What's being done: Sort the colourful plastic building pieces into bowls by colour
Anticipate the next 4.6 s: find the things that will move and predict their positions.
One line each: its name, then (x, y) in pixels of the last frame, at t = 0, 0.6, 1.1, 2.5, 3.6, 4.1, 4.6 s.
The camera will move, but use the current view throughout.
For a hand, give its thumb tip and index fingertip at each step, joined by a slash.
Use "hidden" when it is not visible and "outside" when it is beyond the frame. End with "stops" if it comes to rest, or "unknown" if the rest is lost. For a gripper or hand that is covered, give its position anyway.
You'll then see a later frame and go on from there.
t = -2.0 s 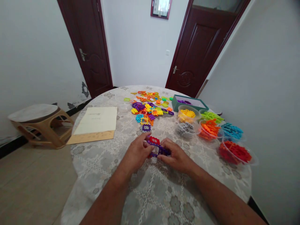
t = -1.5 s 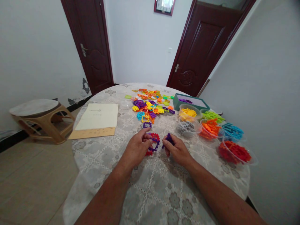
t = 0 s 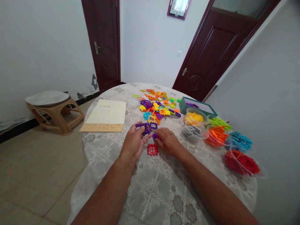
bunch of purple building pieces: (146, 129) (150, 132) (146, 130) (153, 130) (165, 140) (186, 116) (198, 105)
left hand: (145, 127)/(143, 123) (155, 135)/(154, 127) (147, 132)/(146, 127) (157, 134)/(156, 128) (166, 146)/(165, 132) (159, 136)/(157, 131) (157, 139)/(155, 133)
right hand: (157, 139)/(153, 133) (155, 140)/(154, 129) (158, 130)/(155, 126) (156, 136)/(155, 124) (164, 144)/(163, 138) (187, 115)/(187, 114) (198, 100)/(202, 98)

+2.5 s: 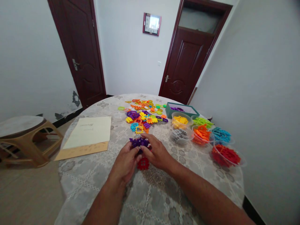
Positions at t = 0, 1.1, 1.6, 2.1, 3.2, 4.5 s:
bunch of purple building pieces: (139, 143) (153, 150) (171, 122) (181, 109) hidden hidden
white window piece: hidden hidden hidden (135, 155) (143, 161) hidden
left hand: (143, 147)/(142, 140) (153, 157)/(152, 142) (146, 148)/(144, 142) (144, 152)/(143, 145) (142, 166)/(142, 162) (143, 161)/(144, 152)
right hand: (143, 148)/(140, 136) (151, 156)/(150, 149) (171, 121)/(171, 119) (180, 104)/(183, 102) (166, 139)/(163, 138) (163, 155)/(161, 150)

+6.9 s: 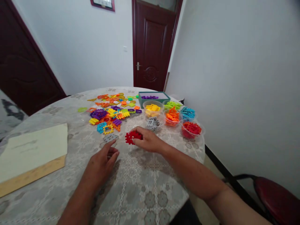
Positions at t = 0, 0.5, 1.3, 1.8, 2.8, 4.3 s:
red square frame piece: (132, 137) (192, 120) hidden hidden hidden hidden
red square frame piece: (135, 136) (195, 118) hidden hidden hidden hidden
heap of mixed colourful pieces: (110, 126) (110, 126) (110, 126) (110, 126) (109, 126) (127, 152)
left hand: (117, 152)/(116, 141) (114, 151)/(113, 147) (112, 151)/(109, 148) (117, 151)/(115, 148) (105, 122)/(93, 118) (125, 156)/(119, 143)
right hand: (134, 141)/(130, 134) (194, 118)/(192, 113) (198, 124)/(190, 120) (162, 162)/(154, 156) (122, 130)/(119, 123) (135, 145)/(129, 140)

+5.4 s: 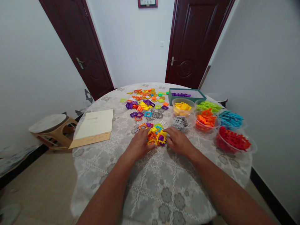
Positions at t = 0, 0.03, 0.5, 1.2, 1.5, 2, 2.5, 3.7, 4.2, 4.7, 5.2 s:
heap of mixed colourful pieces: (156, 136) (155, 136) (152, 138) (147, 134) stops
yellow square frame pieces: (156, 140) (156, 140) (154, 145) (153, 138) (153, 138) (184, 105) (181, 107) hidden hidden hidden hidden
yellow ribbed piece: hidden hidden hidden hidden hidden (163, 132) (163, 132) (162, 131) (164, 131) (180, 103) hidden
right hand: (167, 138)/(162, 133) (166, 138)/(162, 133) (162, 141)/(161, 140) (156, 139)/(159, 137) (156, 140)/(157, 137) (188, 107)/(188, 105) (188, 107)/(184, 104) (163, 135)/(159, 128) (164, 133)/(159, 128) (181, 104)/(178, 99) (161, 129)/(159, 125)

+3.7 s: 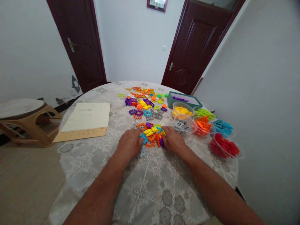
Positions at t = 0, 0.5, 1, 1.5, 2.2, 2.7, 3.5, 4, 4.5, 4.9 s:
yellow ribbed piece: (163, 132) (166, 132) (183, 107) hidden hidden hidden hidden hidden hidden hidden
bunch of orange square frame pieces: (150, 141) (150, 141) (150, 141) (150, 141) (150, 141) (144, 133) (139, 130) (143, 127) (144, 129) (148, 137)
left hand: (142, 138)/(142, 132) (146, 140)/(148, 133) (144, 137)/(145, 131) (142, 138)/(143, 133) (146, 140)/(147, 133) (145, 130)/(144, 128) (141, 132)/(140, 122) (144, 131)/(142, 122) (145, 133)/(143, 123) (149, 139)/(151, 126)
right hand: (164, 135)/(160, 129) (166, 134)/(162, 128) (185, 108)/(182, 103) (165, 130)/(162, 126) (158, 134)/(158, 131) (154, 141)/(150, 136) (155, 144)/(154, 141) (151, 146)/(151, 141) (155, 137)/(154, 134) (152, 140)/(150, 130)

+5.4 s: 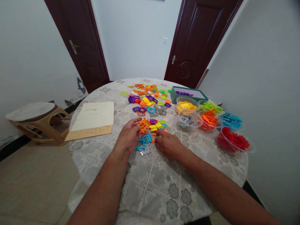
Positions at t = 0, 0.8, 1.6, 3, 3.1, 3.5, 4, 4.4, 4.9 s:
bunch of orange square frame pieces: (143, 126) (152, 132) (156, 137) (207, 116) (207, 116) (209, 116) hidden hidden hidden
purple ribbed piece: (169, 138) (169, 138) (169, 138) (169, 138) (169, 138) (169, 138) (169, 138) (171, 135) (173, 124)
left hand: (144, 128)/(142, 118) (154, 137)/(156, 124) (157, 139)/(159, 123) (154, 129)/(152, 127) (154, 129)/(152, 127) (152, 128)/(151, 127) (144, 131)/(144, 126) (146, 137)/(147, 129) (146, 141)/(147, 134)
right hand: (157, 143)/(156, 144) (158, 131)/(159, 137) (156, 137)/(155, 134) (209, 112)/(208, 111) (211, 111)/(210, 110) (218, 113)/(212, 110) (172, 139)/(168, 133) (171, 140)/(167, 131) (177, 127)/(171, 122)

